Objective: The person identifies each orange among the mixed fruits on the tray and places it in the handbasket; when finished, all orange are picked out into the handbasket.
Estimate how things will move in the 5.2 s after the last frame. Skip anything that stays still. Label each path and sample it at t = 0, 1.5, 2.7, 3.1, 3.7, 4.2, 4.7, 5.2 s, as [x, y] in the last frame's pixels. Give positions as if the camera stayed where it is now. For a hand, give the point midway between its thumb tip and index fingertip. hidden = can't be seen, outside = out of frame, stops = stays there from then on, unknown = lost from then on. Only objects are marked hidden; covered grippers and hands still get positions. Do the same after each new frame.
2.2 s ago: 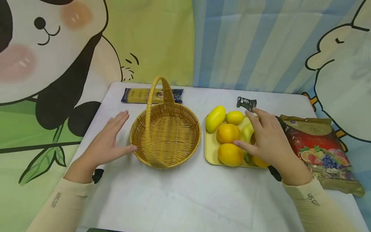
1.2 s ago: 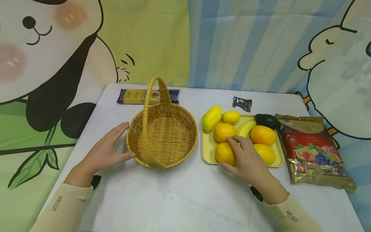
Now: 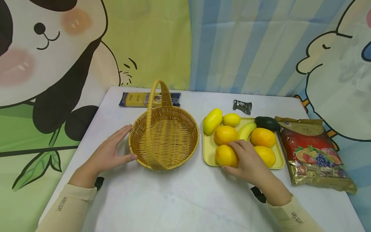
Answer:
orange: [227, 156] [190, 127] [149, 134] [147, 137] [145, 140] [150, 141] stops
right hand: [225, 157] [186, 128] [147, 134] [143, 136] [142, 138] [148, 134] [163, 123] [185, 117]

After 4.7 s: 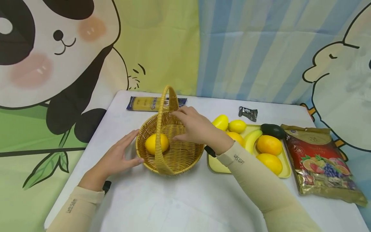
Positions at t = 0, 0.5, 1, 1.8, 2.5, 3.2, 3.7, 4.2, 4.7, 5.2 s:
orange: [234, 140] [234, 140] [234, 140] [234, 140] [234, 140] [231, 142] [231, 143] [234, 139] [233, 132] [227, 124]
right hand: [170, 127] [192, 121] [214, 122] [229, 132] [227, 139] [228, 140] [228, 140] [231, 137] [231, 130] [224, 123]

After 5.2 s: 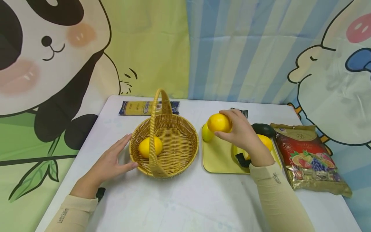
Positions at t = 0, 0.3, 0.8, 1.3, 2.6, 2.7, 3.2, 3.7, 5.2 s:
orange: [219, 124] [213, 120] [198, 117] [181, 117] [161, 126] [161, 127] [159, 129] [159, 130] [164, 130]
right hand: [217, 123] [210, 120] [195, 117] [178, 117] [157, 125] [157, 126] [156, 128] [156, 129] [166, 123]

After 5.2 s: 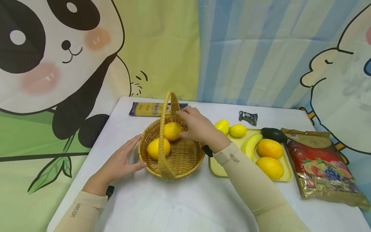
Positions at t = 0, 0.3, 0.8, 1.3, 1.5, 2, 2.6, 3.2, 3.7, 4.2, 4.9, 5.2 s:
right hand: [174, 125] [182, 122] [203, 122] [228, 125] [238, 128] [251, 143] [260, 156] [264, 162] [265, 165] [267, 166] [269, 164] [268, 162]

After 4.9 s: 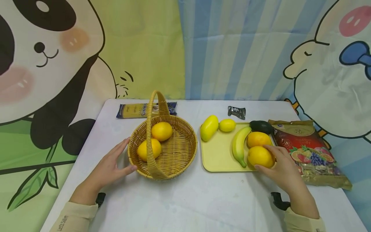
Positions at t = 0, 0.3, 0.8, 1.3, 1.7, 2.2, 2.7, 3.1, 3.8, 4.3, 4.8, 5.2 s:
orange: [261, 157] [260, 155] [256, 147] [247, 140] [236, 135] [214, 131] [187, 138] [174, 145] [165, 158] [165, 163] stops
right hand: [259, 157] [258, 154] [255, 146] [245, 140] [234, 134] [211, 131] [183, 139] [170, 146] [162, 160] [162, 166] [163, 166] [165, 161]

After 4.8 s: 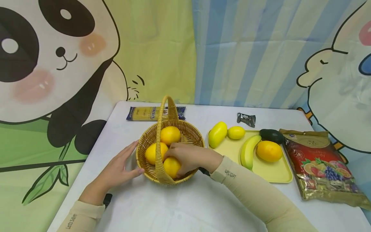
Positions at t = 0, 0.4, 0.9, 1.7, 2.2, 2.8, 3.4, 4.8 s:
right hand: [169, 170] [171, 165] [181, 150] [216, 139] [240, 139] [263, 144] [268, 148] [268, 147]

